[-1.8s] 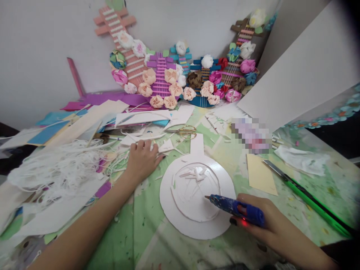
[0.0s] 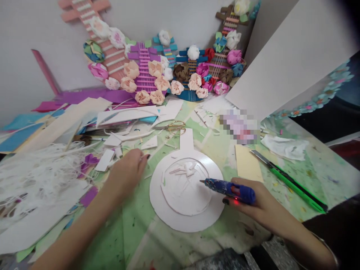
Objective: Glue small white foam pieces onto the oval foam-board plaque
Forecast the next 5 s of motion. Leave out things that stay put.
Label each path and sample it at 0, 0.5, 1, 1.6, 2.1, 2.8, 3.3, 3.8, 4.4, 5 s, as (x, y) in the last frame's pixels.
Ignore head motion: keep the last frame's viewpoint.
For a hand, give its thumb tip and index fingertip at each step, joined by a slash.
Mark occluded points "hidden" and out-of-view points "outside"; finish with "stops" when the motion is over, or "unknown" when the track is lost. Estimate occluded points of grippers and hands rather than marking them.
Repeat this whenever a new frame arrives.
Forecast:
blue hot glue gun: (231, 190) (237, 185) (238, 184) (231, 189) (251, 179) (247, 180) (237, 185) (232, 186) (233, 186) (237, 189)
bunch of small white foam scraps: hidden (195, 183) (187, 190) (184, 188) (180, 189) (187, 189) (180, 188) stops
left hand: (147, 157)/(144, 163) (205, 197)/(201, 171) (185, 191)/(194, 187) (180, 190)/(188, 189) (222, 204)/(224, 195) (180, 184)/(185, 180) (164, 177)/(167, 175) (135, 155)/(135, 151) (127, 151)/(132, 150) (167, 176)/(173, 178)
right hand: (227, 199)/(234, 202) (232, 195)/(232, 194) (234, 194)/(236, 194) (227, 198)/(236, 202) (242, 190)/(240, 182) (238, 191)/(236, 184) (230, 197)/(229, 193) (226, 197)/(225, 195) (226, 196)/(228, 198) (229, 198)/(229, 199)

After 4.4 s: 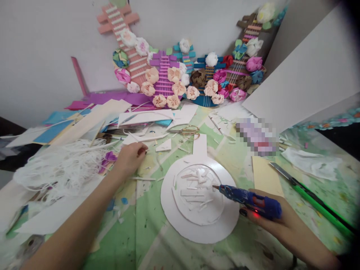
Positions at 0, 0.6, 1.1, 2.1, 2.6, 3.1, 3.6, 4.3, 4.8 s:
blue hot glue gun: (251, 200) (257, 205) (256, 203) (250, 200) (250, 201) (254, 196) (263, 202) stops
short thin white foam strip: hidden hidden hidden hidden (166, 149) (167, 147) (195, 167) (191, 169) (187, 175)
left hand: (143, 152)/(147, 151) (180, 181)/(186, 184) (177, 180)/(182, 185) (176, 135)/(176, 136) (175, 135)/(174, 139) (175, 142)/(172, 144) (194, 165)/(192, 170) (184, 166)/(187, 169) (178, 174)/(182, 177)
right hand: (244, 211)/(245, 212) (248, 213)/(247, 214) (247, 212)/(248, 213) (245, 209)/(242, 208) (247, 211)/(243, 208) (248, 206)/(244, 202) (257, 212)/(251, 205) (256, 212)/(250, 205) (254, 211)/(251, 209)

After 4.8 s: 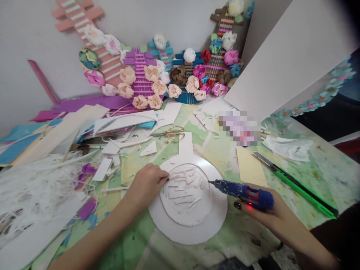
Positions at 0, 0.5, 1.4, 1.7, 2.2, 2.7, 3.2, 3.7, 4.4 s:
blue hot glue gun: (245, 194) (243, 193) (255, 190) (262, 191) (262, 191) (258, 191) (249, 197) (254, 209) (257, 218)
left hand: (165, 177)/(169, 179) (166, 168)/(170, 169) (197, 171)/(201, 170) (199, 171)/(202, 174) (197, 170)/(201, 174) (155, 166)/(163, 164) (132, 175)/(134, 177) (152, 186)/(154, 188) (136, 182)/(142, 182)
right hand: (239, 203)/(236, 202) (236, 203)/(235, 201) (244, 201)/(243, 194) (249, 201)/(249, 196) (250, 202)/(247, 194) (245, 200)/(240, 190) (239, 212)/(233, 197) (245, 225)/(237, 208) (244, 230)/(238, 217)

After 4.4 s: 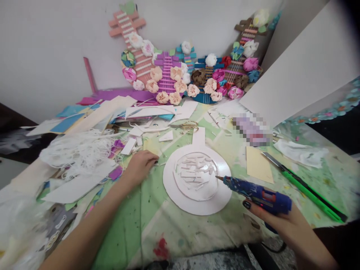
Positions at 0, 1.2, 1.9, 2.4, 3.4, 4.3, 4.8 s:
blue hot glue gun: (258, 195) (275, 190) (274, 191) (258, 187) (234, 182) (267, 173) (241, 168)
white oval foam-board plaque with neck: (197, 178) (197, 178) (197, 178) (197, 178) (187, 174) (216, 190) (196, 182)
left hand: (155, 159)/(159, 160) (209, 174)/(211, 178) (209, 176)/(211, 178) (90, 183)/(99, 174) (125, 179)/(125, 168) (128, 164)/(127, 169) (139, 168)/(136, 171)
right hand: (245, 203)/(241, 194) (260, 195)/(256, 187) (259, 197)/(254, 188) unknown

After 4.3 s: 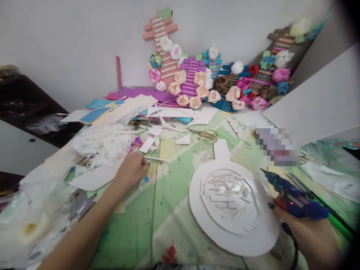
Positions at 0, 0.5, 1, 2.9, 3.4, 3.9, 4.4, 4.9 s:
blue hot glue gun: (295, 199) (266, 187) (251, 185) hidden (267, 175) (246, 157) (236, 149) (235, 154)
white oval foam-board plaque with neck: (232, 205) (212, 192) (201, 188) hidden (207, 181) (195, 175) stops
rectangular white foam piece: (147, 145) (147, 145) (147, 145) (147, 145) (147, 145) (140, 145) (133, 145) (131, 145)
left hand: (146, 162)/(144, 167) (162, 170)/(158, 173) (204, 177)/(202, 179) (155, 181)/(154, 183) (152, 161)/(151, 164) (155, 148)/(156, 146) (129, 145)/(131, 142) (125, 140)/(131, 134)
right hand: (271, 203)/(277, 199) (250, 194)/(256, 184) (237, 191)/(244, 182) unknown

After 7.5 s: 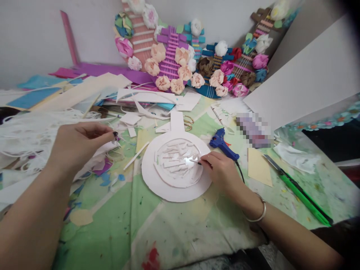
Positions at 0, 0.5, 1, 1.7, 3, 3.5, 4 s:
thin white foam sliver: (193, 160) (194, 159) (166, 161) (188, 154) (192, 152) (186, 149) (185, 150)
left hand: (116, 135)/(113, 132) (118, 134)/(116, 132) (158, 163)/(157, 163) (163, 166)/(167, 162) (158, 162)/(161, 162) stops
right hand: (203, 160)/(200, 164) (208, 160)/(199, 162) (178, 172)/(168, 160) (199, 156)/(194, 156) (205, 153)/(199, 152) (198, 148)/(190, 150) (197, 149)/(189, 153)

